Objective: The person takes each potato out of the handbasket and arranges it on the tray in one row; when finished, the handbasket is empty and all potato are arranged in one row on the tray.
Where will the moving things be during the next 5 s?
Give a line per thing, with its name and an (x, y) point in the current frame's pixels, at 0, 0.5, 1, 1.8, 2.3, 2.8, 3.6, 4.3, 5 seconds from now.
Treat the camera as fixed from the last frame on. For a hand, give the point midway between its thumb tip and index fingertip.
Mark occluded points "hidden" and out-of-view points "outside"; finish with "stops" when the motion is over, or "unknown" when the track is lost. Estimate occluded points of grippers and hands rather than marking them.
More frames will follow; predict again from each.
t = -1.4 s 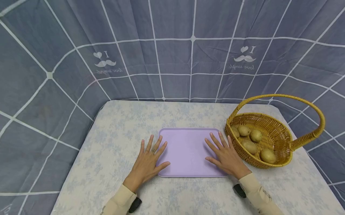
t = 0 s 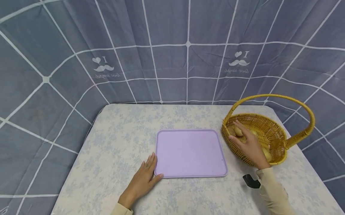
small round yellow potato: (239, 131) (239, 131) (239, 131) (239, 130) (243, 118) (187, 132) (162, 149) stops
right hand: (230, 129) (240, 117) (236, 126) (236, 129) (241, 117) (186, 132) (158, 150) (165, 143) (234, 116)

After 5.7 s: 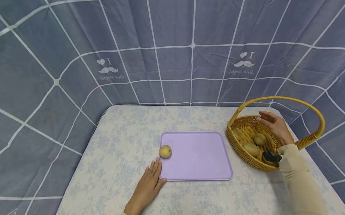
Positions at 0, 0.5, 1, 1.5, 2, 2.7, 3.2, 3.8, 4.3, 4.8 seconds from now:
small oval yellow potato: (259, 139) (259, 139) (257, 139) (257, 133) (240, 127) (182, 147) (177, 152) stops
right hand: (258, 115) (253, 126) (252, 134) (253, 129) (239, 123) (178, 144) (172, 150) (172, 148) (201, 125) (244, 114)

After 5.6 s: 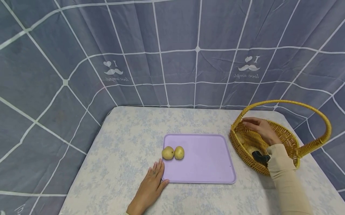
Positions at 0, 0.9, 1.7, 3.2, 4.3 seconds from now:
brownish pear-shaped potato: (240, 139) (240, 137) (241, 132) (192, 144) (190, 152)
right hand: (242, 122) (236, 136) (239, 131) (190, 144) (185, 151)

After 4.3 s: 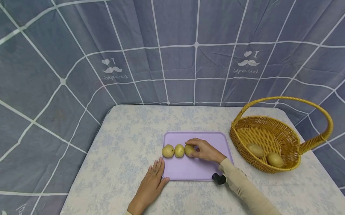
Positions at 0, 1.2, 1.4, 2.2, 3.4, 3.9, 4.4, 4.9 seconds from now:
large oblong potato: (256, 150) (256, 150) (256, 150) (255, 149) (253, 146) (251, 135) (239, 128) (215, 134)
right hand: (185, 149) (250, 125) (255, 126) (249, 144) (250, 144) (250, 133) (239, 127) (214, 133)

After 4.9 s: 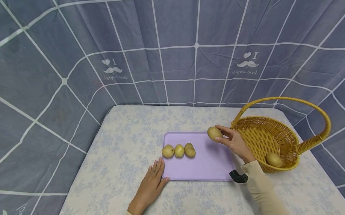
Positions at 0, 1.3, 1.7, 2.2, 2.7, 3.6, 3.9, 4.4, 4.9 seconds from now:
large oblong potato: (215, 134) (202, 149) stops
plump oval potato: (274, 160) (274, 160) (274, 160) (274, 160) (274, 160) (274, 160) (272, 159) (266, 158) (263, 154)
right hand: (214, 133) (198, 147) (198, 148) (200, 146) (232, 134) (265, 143) (262, 148) (256, 154) (256, 151)

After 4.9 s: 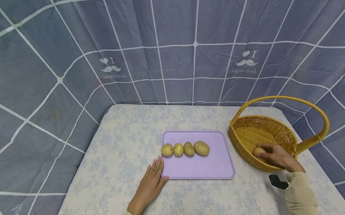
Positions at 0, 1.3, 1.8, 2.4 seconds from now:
plump oval potato: (261, 153) (217, 145) (217, 148) (214, 147)
right hand: (255, 151) (213, 141) (212, 143) (207, 143)

